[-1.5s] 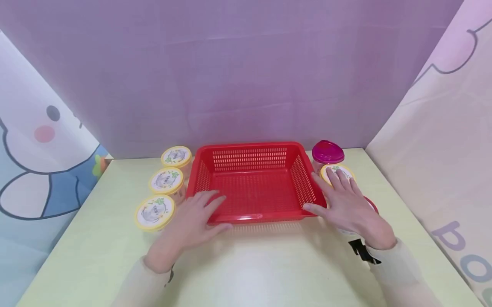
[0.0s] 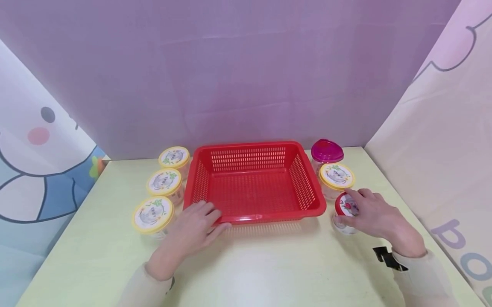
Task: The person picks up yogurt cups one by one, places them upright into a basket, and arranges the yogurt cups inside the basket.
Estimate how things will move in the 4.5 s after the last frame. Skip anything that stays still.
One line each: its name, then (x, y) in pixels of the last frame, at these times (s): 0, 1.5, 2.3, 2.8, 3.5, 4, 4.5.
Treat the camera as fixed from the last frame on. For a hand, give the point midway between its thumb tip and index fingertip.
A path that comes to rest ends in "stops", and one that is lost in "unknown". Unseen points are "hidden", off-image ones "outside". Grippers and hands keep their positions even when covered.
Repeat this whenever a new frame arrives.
yogurt cup with red-rimmed lid: (350, 211) (346, 203) (344, 189) (340, 180) (322, 173) (305, 176) (297, 184)
right hand: (338, 206) (335, 196) (334, 182) (329, 173) (309, 167) (294, 173) (286, 181)

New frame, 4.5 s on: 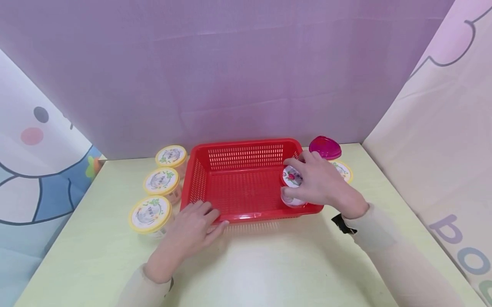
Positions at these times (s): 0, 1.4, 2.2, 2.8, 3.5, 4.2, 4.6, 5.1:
yogurt cup with red-rimmed lid: (294, 182) (286, 193) stops
right hand: (284, 179) (272, 194) (269, 188) (275, 181) (304, 167) (320, 166) (320, 168) (319, 173)

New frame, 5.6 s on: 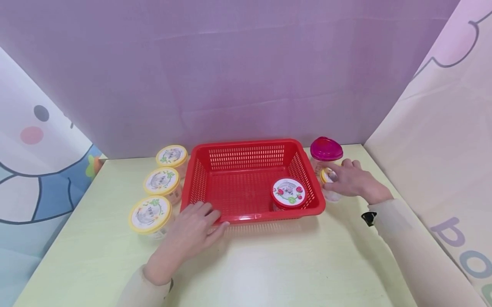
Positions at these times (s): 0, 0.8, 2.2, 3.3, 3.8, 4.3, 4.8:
yogurt cup with yellow-rimmed lid: (334, 181) (336, 183) (331, 163) (294, 165) (279, 167) (265, 174) (254, 180)
right hand: (320, 177) (322, 177) (320, 158) (285, 162) (268, 166) (255, 175) (241, 183)

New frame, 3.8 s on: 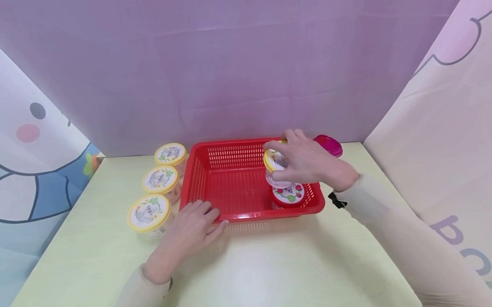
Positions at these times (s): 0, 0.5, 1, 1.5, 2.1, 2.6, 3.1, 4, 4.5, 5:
yogurt cup with yellow-rimmed lid: (278, 166) (265, 173) (254, 179) (250, 185) (250, 191) (250, 194) (248, 194) (244, 196) stops
right hand: (268, 165) (254, 174) (240, 182) (237, 189) (236, 198) (237, 201) (235, 201) (247, 181) (265, 162) (278, 151)

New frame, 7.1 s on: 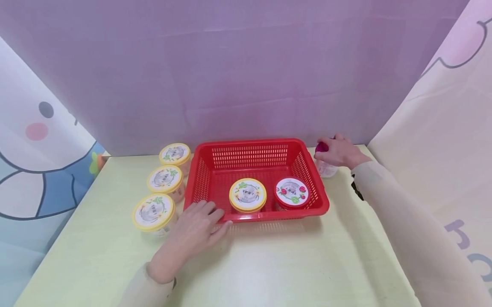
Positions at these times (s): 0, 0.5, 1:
yogurt cup with magenta lid: (327, 156) (328, 150) (325, 141)
right hand: (316, 151) (318, 143) (316, 133)

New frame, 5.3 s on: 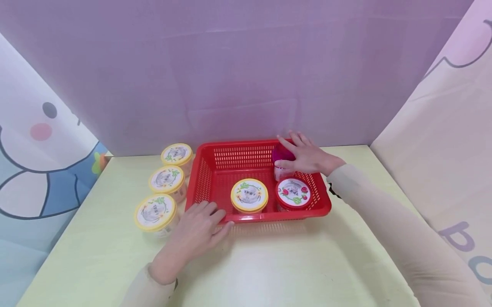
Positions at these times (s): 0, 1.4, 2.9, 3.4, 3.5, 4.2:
right hand: (277, 151) (285, 189) (292, 219) stops

